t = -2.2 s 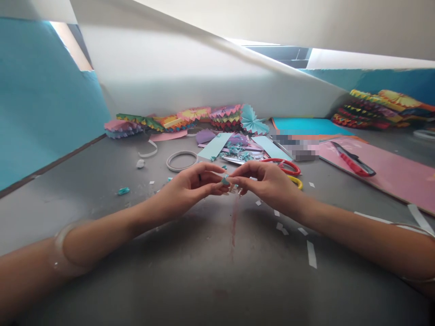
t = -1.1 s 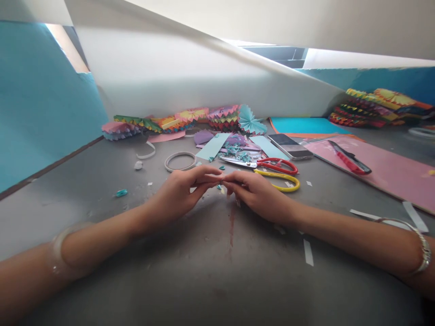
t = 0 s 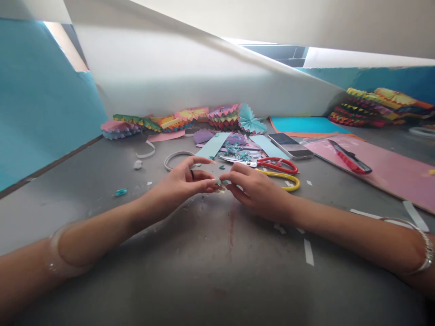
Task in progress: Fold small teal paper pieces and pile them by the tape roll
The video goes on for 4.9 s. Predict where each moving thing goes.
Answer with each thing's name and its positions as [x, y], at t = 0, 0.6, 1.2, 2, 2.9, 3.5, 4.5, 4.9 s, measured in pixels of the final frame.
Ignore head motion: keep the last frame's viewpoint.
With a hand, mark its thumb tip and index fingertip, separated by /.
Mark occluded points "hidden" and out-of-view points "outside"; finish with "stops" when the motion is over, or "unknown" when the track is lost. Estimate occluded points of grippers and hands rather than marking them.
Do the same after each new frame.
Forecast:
left hand: [219, 182]/[215, 164] [216, 178]/[210, 163] [219, 183]/[212, 165] [219, 183]/[214, 167] [220, 183]/[216, 168] [220, 184]/[216, 169] [220, 187]/[217, 171] [222, 187]/[219, 172]

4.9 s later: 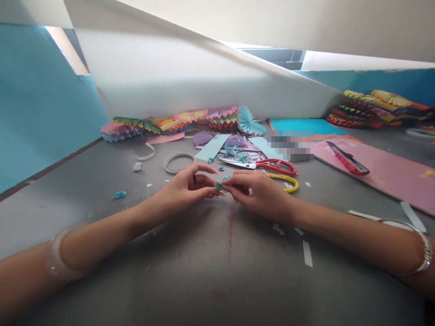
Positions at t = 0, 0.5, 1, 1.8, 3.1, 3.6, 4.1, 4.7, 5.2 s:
white tape roll: [179, 163] [179, 163] [179, 163] [179, 163] [202, 164] [199, 160] [196, 167] [201, 168] [204, 162]
small folded teal paper piece: [218, 186] [218, 184] [221, 182] [223, 189] [222, 209] stops
left hand: [220, 190]/[217, 176] [209, 188]/[216, 173] [213, 187]/[216, 185] [217, 196]/[221, 183] [206, 183]/[208, 179] [211, 181]/[213, 177] [211, 188]/[212, 184] [214, 191]/[216, 190] [207, 172]/[213, 173]
right hand: [228, 189]/[220, 191] [223, 184]/[225, 189] [225, 181]/[225, 182] [223, 195]/[227, 182] [226, 177]/[227, 169] [228, 181]/[226, 171] [225, 185]/[229, 177] [221, 192]/[225, 184] [251, 146]/[253, 162]

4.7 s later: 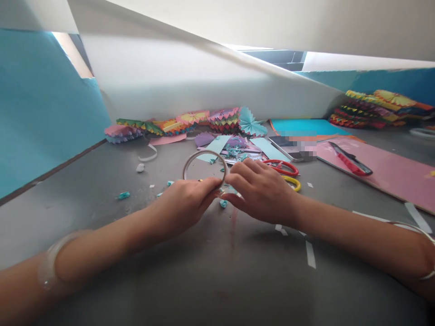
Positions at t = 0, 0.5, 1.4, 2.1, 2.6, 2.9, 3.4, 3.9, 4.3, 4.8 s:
white tape roll: [205, 171] [208, 165] [184, 170] stops
small folded teal paper piece: [224, 204] [224, 204] [224, 204] [224, 204] [224, 204] [224, 204] [224, 204] [227, 197] [230, 190] [227, 186]
left hand: [217, 193]/[219, 193] [211, 175]/[217, 176] [216, 178]/[213, 189] [202, 166]/[202, 154] [221, 190]/[227, 181] [221, 188]/[223, 181] [222, 191]/[224, 177] [197, 179]/[197, 176] [225, 190]/[235, 190] [224, 181]/[230, 176]
right hand: [225, 194]/[228, 186] [254, 150]/[256, 165] [235, 177]/[228, 163] [237, 196]/[219, 179] [232, 192]/[218, 173] [231, 200]/[216, 174] [234, 193]/[221, 168] [232, 211]/[211, 187] [239, 192]/[219, 179] [239, 189]/[225, 156]

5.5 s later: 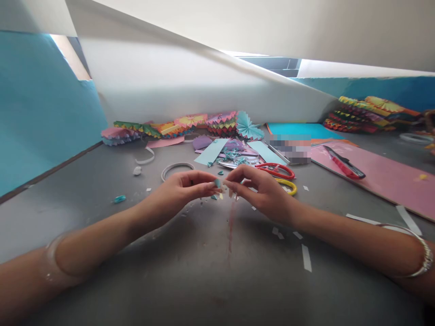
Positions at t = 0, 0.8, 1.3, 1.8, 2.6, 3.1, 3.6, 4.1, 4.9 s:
white tape roll: [178, 174] [178, 174] [178, 174] [178, 174] [178, 174] [178, 174] [176, 175] [189, 158] [205, 173]
small folded teal paper piece: [218, 184] [218, 183] [219, 187] [221, 190] [219, 189] [218, 200] [217, 210] stops
left hand: [218, 186]/[221, 185] [217, 185]/[221, 181] [217, 189]/[215, 176] [220, 192]/[220, 178] [219, 190]/[217, 172] [188, 173]/[196, 162] [188, 183]/[190, 175] [200, 177]/[203, 170] [218, 197]/[218, 197]
right hand: [228, 184]/[226, 185] [225, 186]/[223, 188] [225, 190]/[223, 192] [229, 191]/[226, 194] [227, 192]/[217, 186] [233, 208]/[215, 206] [230, 200]/[226, 193] [231, 187]/[224, 168] [224, 195]/[232, 189]

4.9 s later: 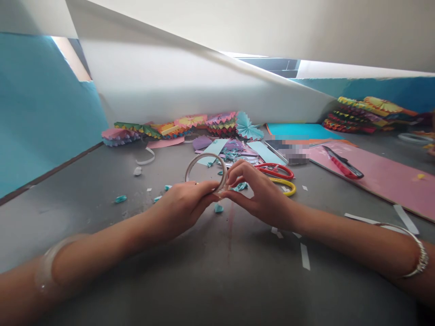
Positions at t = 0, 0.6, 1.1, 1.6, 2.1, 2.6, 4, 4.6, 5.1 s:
white tape roll: [206, 175] [195, 173] [203, 171] [186, 175] stops
small folded teal paper piece: [218, 209] [218, 209] [218, 209] [218, 209] [218, 209] [218, 209] [219, 184] stops
left hand: [218, 197]/[218, 198] [211, 198]/[210, 195] [206, 186]/[213, 194] [204, 179]/[208, 172] [215, 176]/[210, 187] [213, 187]/[220, 202] [219, 187]/[223, 183] [222, 191]/[224, 184] [220, 186]/[221, 177]
right hand: [223, 195]/[231, 190] [220, 196]/[220, 189] [238, 165]/[242, 182] [227, 191]/[210, 171] [234, 196]/[210, 177] [220, 196]/[220, 194] [228, 184]/[227, 187] [227, 187]/[224, 189] [226, 189]/[224, 183]

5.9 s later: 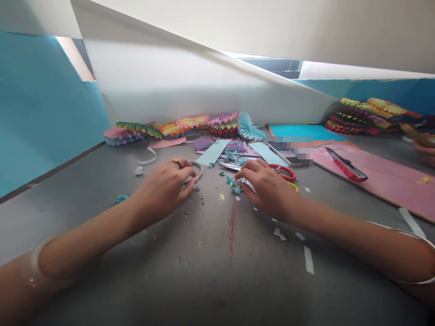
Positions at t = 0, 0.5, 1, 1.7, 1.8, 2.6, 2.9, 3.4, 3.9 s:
left hand: [198, 181]/[196, 180] [186, 186]/[202, 178] [188, 187]/[205, 180] [212, 190]/[219, 184] [211, 187]/[218, 179] [213, 184]/[217, 168] [215, 185]/[220, 168] [213, 189]/[216, 174] [214, 188]/[215, 176]
right hand: [240, 184]/[236, 182] [246, 181]/[227, 178] [234, 179]/[231, 181] [226, 195]/[219, 200] [228, 196]/[222, 203] [221, 188]/[212, 188] [224, 184]/[214, 188] [225, 189]/[226, 195] [226, 190]/[215, 186]

